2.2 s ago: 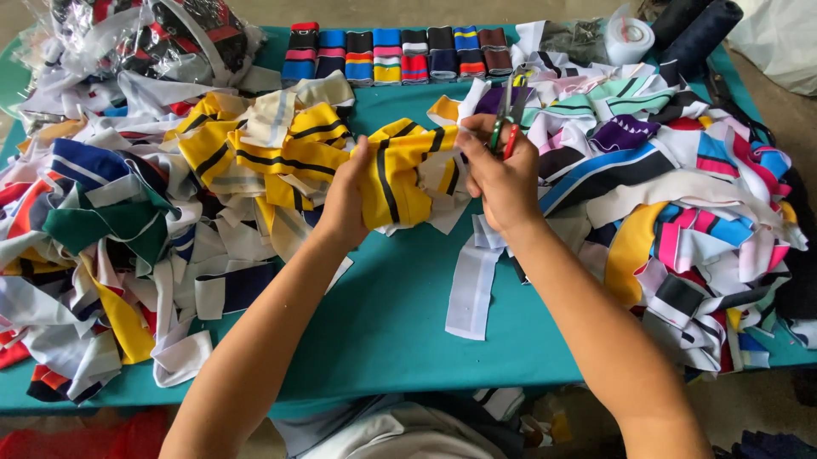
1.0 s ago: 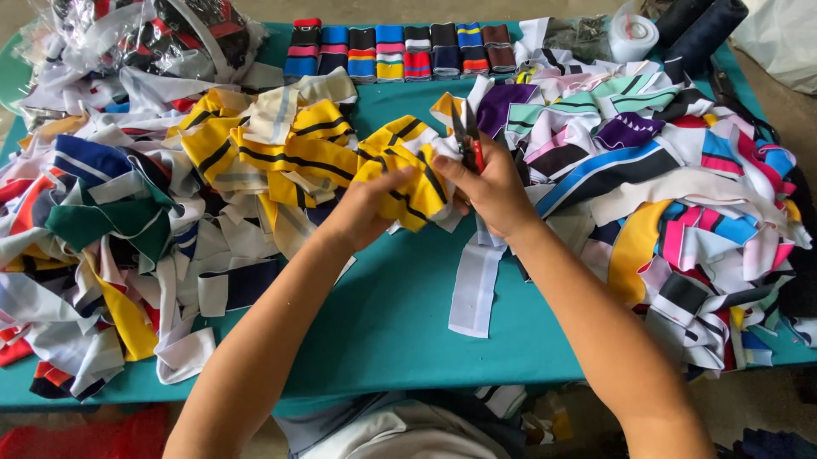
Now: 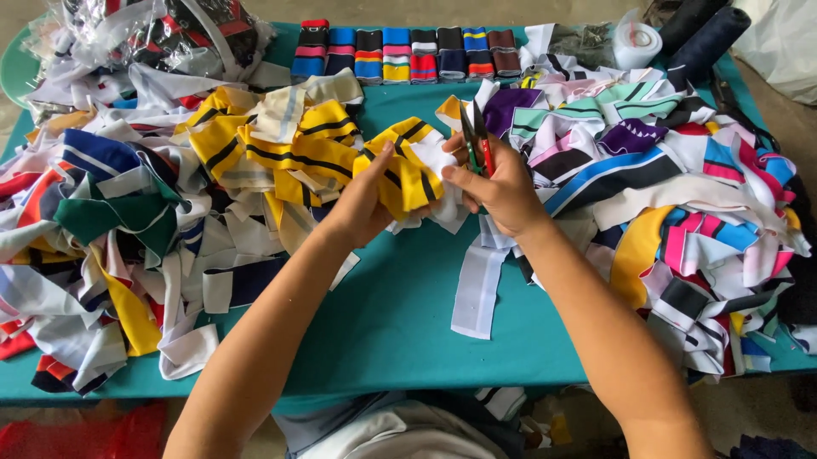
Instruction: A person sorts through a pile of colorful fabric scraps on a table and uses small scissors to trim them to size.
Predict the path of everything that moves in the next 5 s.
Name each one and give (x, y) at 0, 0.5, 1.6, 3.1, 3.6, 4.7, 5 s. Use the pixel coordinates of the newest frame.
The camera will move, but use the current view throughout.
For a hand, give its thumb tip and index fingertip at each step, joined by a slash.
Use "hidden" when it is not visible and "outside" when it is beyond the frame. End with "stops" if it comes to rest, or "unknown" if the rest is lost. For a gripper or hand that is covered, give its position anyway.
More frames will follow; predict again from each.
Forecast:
yellow black-striped fabric scrap with white edge: (406, 172) (389, 162) stops
red and green thread snips: (476, 140) (468, 150) (426, 181) stops
left hand: (388, 135)/(418, 162) (404, 161)/(393, 148) (409, 159)/(385, 144) (412, 161)/(390, 149) (415, 167)/(393, 150) stops
right hand: (442, 166)/(449, 147) (444, 149)/(446, 159) (438, 164)/(424, 206) (433, 167)/(429, 210) (440, 163)/(433, 206) stops

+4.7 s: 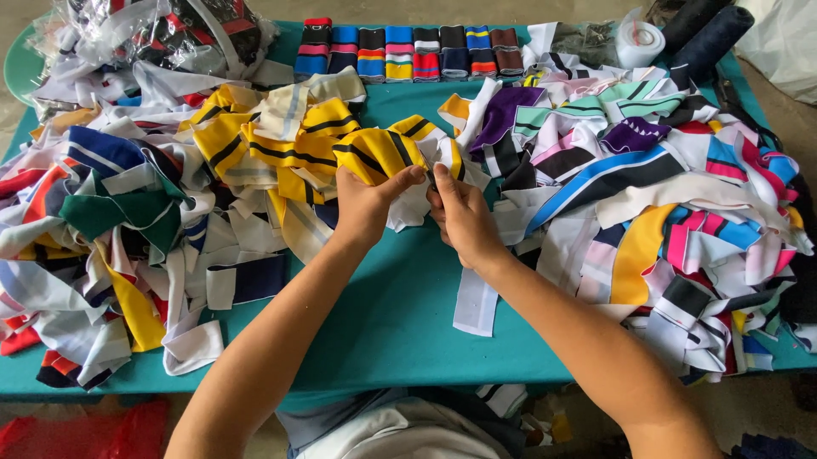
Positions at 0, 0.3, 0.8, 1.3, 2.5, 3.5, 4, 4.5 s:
red and green thread snips: (430, 176) (430, 179) (433, 186) (430, 183) (436, 185) (441, 183) stops
left hand: (424, 166)/(398, 151) (421, 163)/(399, 150) (420, 161)/(397, 148) (420, 162)/(396, 148) (433, 173)/(405, 156) (437, 175)/(405, 154) (444, 184)/(413, 158) (439, 187)/(409, 154)

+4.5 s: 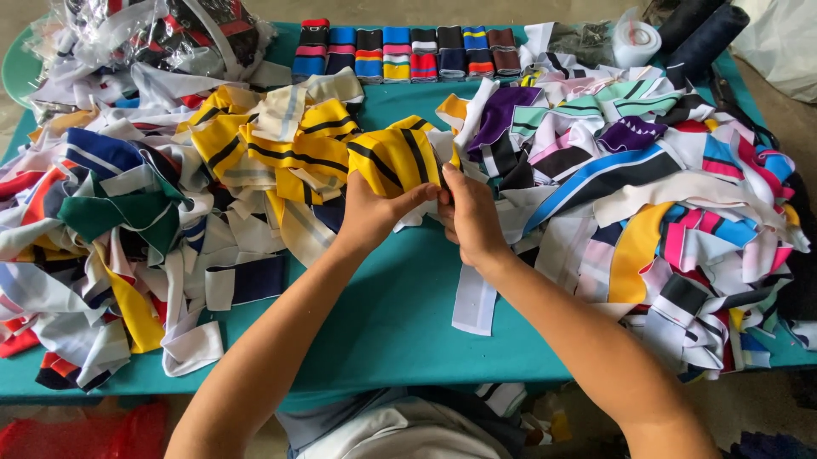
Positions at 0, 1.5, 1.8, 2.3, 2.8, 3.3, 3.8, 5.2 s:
yellow black-striped fabric scrap with white edge: (397, 158) (402, 160) (404, 161) (406, 161) (407, 160) (409, 162) stops
red and green thread snips: (444, 184) (449, 187) (450, 187) (451, 185) (453, 185) (454, 184) (456, 183) (476, 155)
left hand: (436, 186)/(407, 154) (443, 196)/(417, 161) (444, 205)/(423, 169) (445, 208)/(426, 169) (446, 210)/(428, 171) (450, 210)/(431, 178) (450, 216)/(433, 183) (421, 159)/(426, 162)
right hand: (447, 164)/(443, 198) (449, 162)/(447, 198) (451, 157)/(447, 194) (456, 155)/(449, 193) (457, 152)/(449, 192) (460, 152)/(451, 192) (459, 153)/(453, 192) (451, 150)/(457, 167)

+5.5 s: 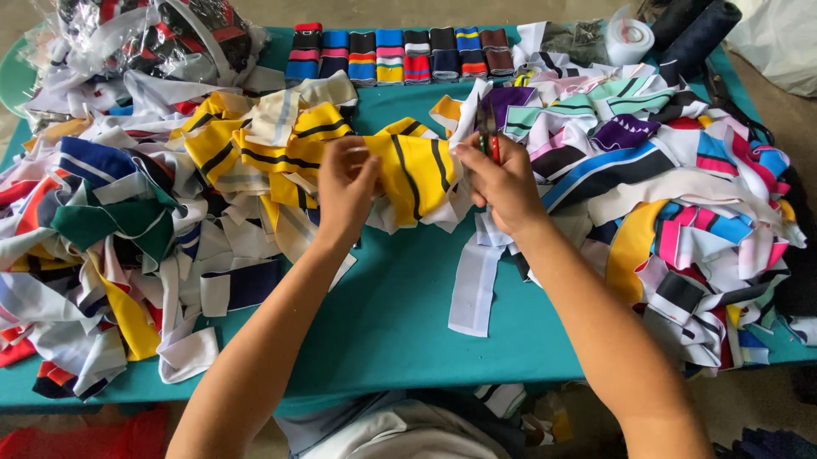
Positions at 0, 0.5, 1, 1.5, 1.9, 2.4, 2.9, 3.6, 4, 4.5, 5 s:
yellow black-striped fabric scrap with white edge: (414, 176) (421, 186) (411, 181) (412, 187) (414, 195) (406, 186) stops
red and green thread snips: (488, 135) (468, 141) (471, 144) (484, 146) (486, 160) (455, 175) (455, 161) (451, 157) (453, 142) (464, 148) (460, 156)
left hand: (378, 156)/(367, 142) (430, 185)/(435, 182) (408, 206)/(406, 177) (387, 165)/(385, 171) (393, 176)/(380, 191) (400, 183)/(406, 183) (403, 178)/(398, 188) (417, 195)/(419, 175) (414, 186)/(426, 141) (408, 177)/(425, 150) (403, 199)/(418, 172)
right hand: (458, 147)/(464, 153) (444, 165)/(444, 157) (440, 175)/(442, 165) (449, 164)/(453, 153) (460, 182)/(463, 179) (424, 191)/(424, 183) (432, 183)/(439, 186) (428, 180)/(430, 179) (433, 153)/(427, 167) (432, 174)/(434, 163) (434, 173)/(434, 171)

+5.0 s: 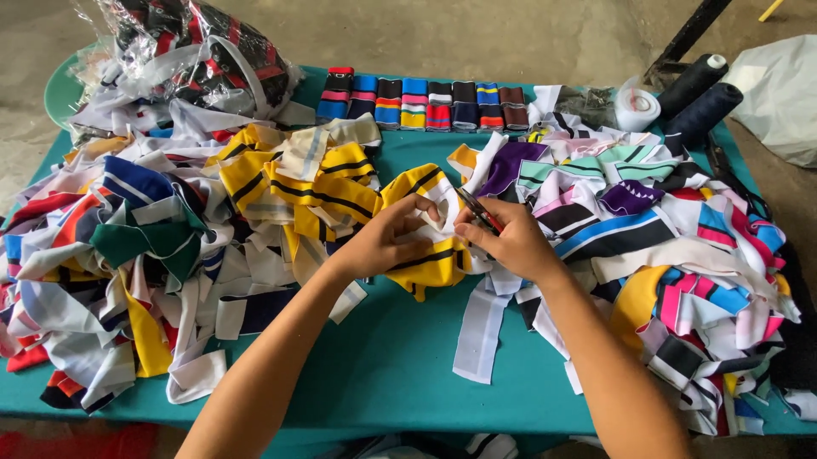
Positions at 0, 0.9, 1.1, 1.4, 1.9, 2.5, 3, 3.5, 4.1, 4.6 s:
left hand: (422, 247)/(438, 224) (428, 242)/(442, 220) (429, 246)/(444, 219) (424, 241)/(439, 211) (427, 259)/(451, 227) (431, 262)/(457, 230) (431, 263)/(459, 230) (432, 269)/(462, 236) stops
right hand: (453, 227)/(453, 225) (458, 246)/(459, 248) (462, 250)/(462, 253) (482, 221)/(474, 239) (463, 234)/(461, 252) (462, 241)/(463, 258) (464, 241)/(468, 258) (467, 244)/(473, 261) (464, 247)/(471, 264) (459, 248)/(468, 267)

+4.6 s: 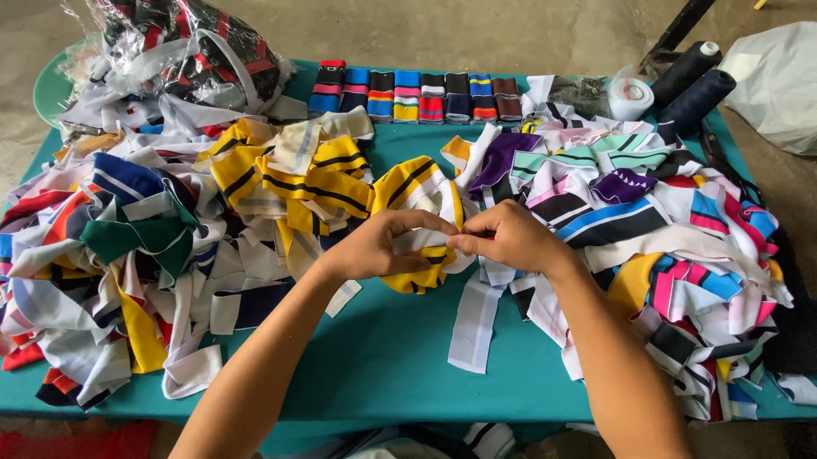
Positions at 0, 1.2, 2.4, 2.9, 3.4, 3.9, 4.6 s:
left hand: (430, 263)/(458, 228) (433, 267)/(460, 225) (433, 275)/(463, 231) stops

